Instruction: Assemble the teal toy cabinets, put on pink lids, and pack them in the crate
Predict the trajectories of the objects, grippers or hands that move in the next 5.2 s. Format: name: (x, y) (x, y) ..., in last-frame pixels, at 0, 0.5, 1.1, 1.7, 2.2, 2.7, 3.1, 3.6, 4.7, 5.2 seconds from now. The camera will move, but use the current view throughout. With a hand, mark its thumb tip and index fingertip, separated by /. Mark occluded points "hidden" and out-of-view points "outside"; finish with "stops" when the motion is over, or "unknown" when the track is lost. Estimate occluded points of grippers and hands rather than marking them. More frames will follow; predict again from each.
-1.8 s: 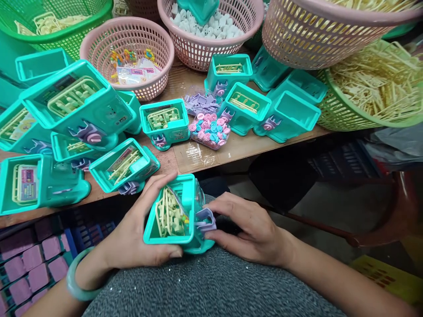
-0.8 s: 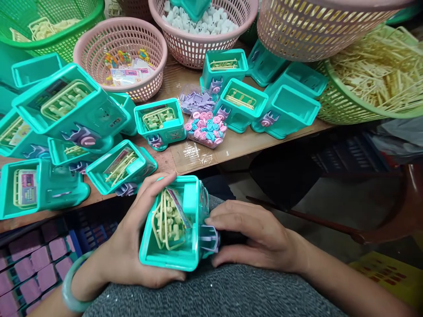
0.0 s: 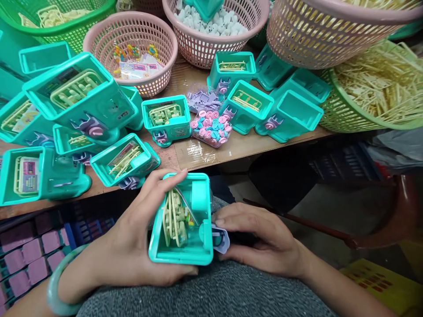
teal toy cabinet with yellow parts inside: (183, 220) (205, 216) (208, 162) (209, 158) (208, 149) (200, 148) (192, 143) (197, 139) (203, 146) (204, 147)
purple plastic chute piece: (221, 239) (223, 246) (219, 184) (213, 190) (223, 208) (216, 193) (217, 170) (230, 196) (225, 195) (211, 197)
left hand: (192, 271)/(190, 176) (186, 260)/(211, 167) (206, 177)/(187, 134) (205, 192)/(184, 127) (204, 204)/(175, 119) (203, 184)/(168, 122) (203, 171)/(161, 125) (209, 178)/(156, 115) (209, 193)/(177, 114) (225, 230)/(165, 116)
right hand: (222, 259)/(214, 228) (239, 285)/(229, 167) (224, 194)/(221, 182) (221, 203)/(217, 197) (237, 216)/(228, 212) (230, 204)/(232, 181) (223, 196)/(217, 158) (219, 197)/(233, 176) (211, 199)/(234, 179) (210, 208)/(219, 188)

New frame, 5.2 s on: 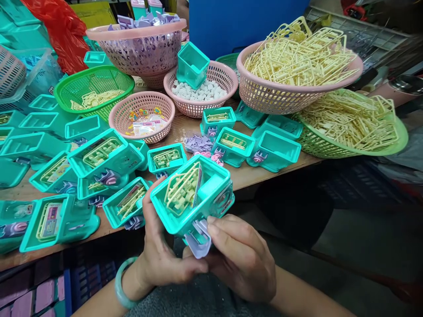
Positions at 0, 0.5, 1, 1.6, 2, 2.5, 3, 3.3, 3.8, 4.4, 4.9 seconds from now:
teal toy cabinet with yellow parts inside: (192, 197) (192, 200) (190, 202) (194, 204) (184, 197) (193, 201) (202, 208) (198, 208) (195, 207) (186, 196) (187, 200)
purple plastic chute piece: (200, 240) (202, 238) (202, 235) (208, 238) (207, 232) (209, 238) (214, 253) (213, 247) (210, 246) (211, 232) (214, 233)
left hand: (211, 272)/(164, 177) (211, 257)/(168, 181) (208, 257)/(163, 183) (210, 259)/(171, 183) (203, 241)/(165, 182) (205, 245)/(172, 183) (209, 262)/(177, 185) (212, 262)/(174, 185) (205, 258)/(178, 186) (209, 243)/(168, 181) (209, 245)/(163, 183)
right hand: (201, 249)/(204, 231) (209, 256)/(230, 178) (212, 240)/(213, 177) (216, 245)/(218, 175) (201, 241)/(206, 229) (206, 242)/(204, 236) (208, 252)/(210, 245) (208, 250)/(216, 238) (223, 245)/(216, 253) (201, 236)/(205, 218) (210, 245)/(207, 221)

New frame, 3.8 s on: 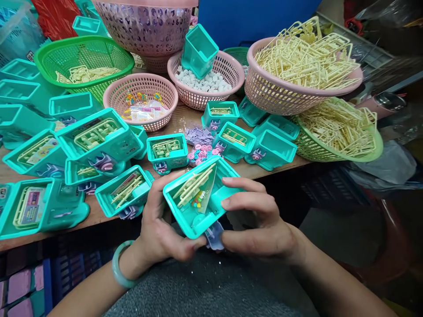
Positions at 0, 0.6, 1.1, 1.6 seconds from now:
teal toy cabinet with yellow parts inside: (202, 197) (199, 185) (199, 189) (197, 188)
purple plastic chute piece: (215, 236) (218, 222) (223, 223) (222, 223)
left hand: (213, 247)/(186, 175) (221, 232)/(179, 168) (219, 235)/(174, 170) (220, 241)/(173, 174)
right hand: (228, 236)/(220, 243) (207, 226)/(213, 208) (217, 235)/(216, 211) (217, 234)/(215, 210)

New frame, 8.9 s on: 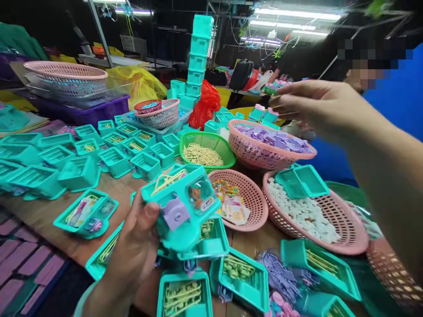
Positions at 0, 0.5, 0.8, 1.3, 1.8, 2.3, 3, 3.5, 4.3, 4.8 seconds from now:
teal toy cabinet with yellow parts inside: (182, 206) outside outside outside outside outside outside outside outside outside
purple plastic chute piece: (175, 213) outside outside outside outside outside outside outside hidden outside
left hand: (157, 200)/(159, 182) outside/(194, 288) unknown
right hand: (277, 102)/(275, 100) outside/(285, 268) unknown

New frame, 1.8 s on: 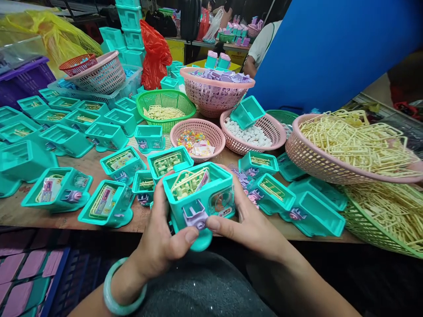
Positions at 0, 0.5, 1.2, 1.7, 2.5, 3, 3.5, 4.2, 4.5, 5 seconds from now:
teal toy cabinet with yellow parts inside: (200, 201) (200, 203) (222, 208) (215, 191) (235, 200) (221, 195) (231, 204) (228, 210) (229, 208) (241, 210)
purple plastic chute piece: (196, 217) (193, 215) (219, 235) (222, 212) (238, 229) (227, 221) (237, 245) (235, 229) (234, 244) (243, 261)
left hand: (198, 223)/(177, 171) (189, 214)/(176, 173) (223, 252)/(186, 173) (224, 227)/(187, 167) (243, 249)/(206, 171) (235, 232)/(199, 164) (229, 254)/(202, 169) (235, 258)/(207, 172) (223, 254)/(207, 173) (230, 259)/(220, 180)
right hand: (203, 224)/(209, 166) (197, 221)/(214, 171) (228, 243)/(243, 167) (232, 224)/(233, 209) (241, 235)/(256, 178) (235, 224)/(239, 199) (247, 241)/(239, 222) (233, 243)/(234, 208) (232, 244)/(235, 227) (258, 255)/(253, 263)

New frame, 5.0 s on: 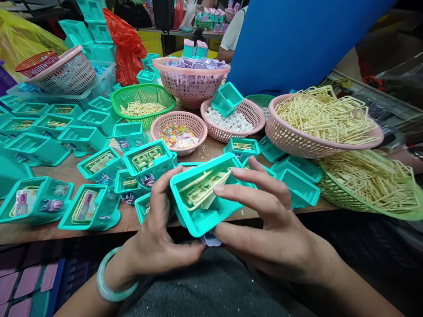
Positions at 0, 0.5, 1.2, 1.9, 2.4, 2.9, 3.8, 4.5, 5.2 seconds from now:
teal toy cabinet with yellow parts inside: (210, 194) (210, 200) (211, 198) (214, 198) (213, 202) (213, 199) (226, 258) (180, 208) (195, 188)
purple plastic chute piece: (211, 240) (198, 203) (201, 206) (217, 213) (211, 220) (219, 218) (212, 296) (178, 235) (196, 201)
left hand: (207, 240)/(185, 167) (199, 210)/(192, 170) (199, 210)/(179, 166) (201, 216)/(181, 166) (216, 231)/(187, 164) (220, 233)/(195, 167) (201, 296)/(202, 212) (177, 223)/(161, 186) (187, 185)/(178, 169)
right hand: (226, 231)/(220, 240) (213, 205)/(237, 149) (204, 213)/(225, 153) (210, 214)/(226, 167) (211, 219)/(221, 202) (210, 219)/(207, 207) (227, 302)/(259, 236) (217, 182)/(215, 181) (229, 193)/(223, 186)

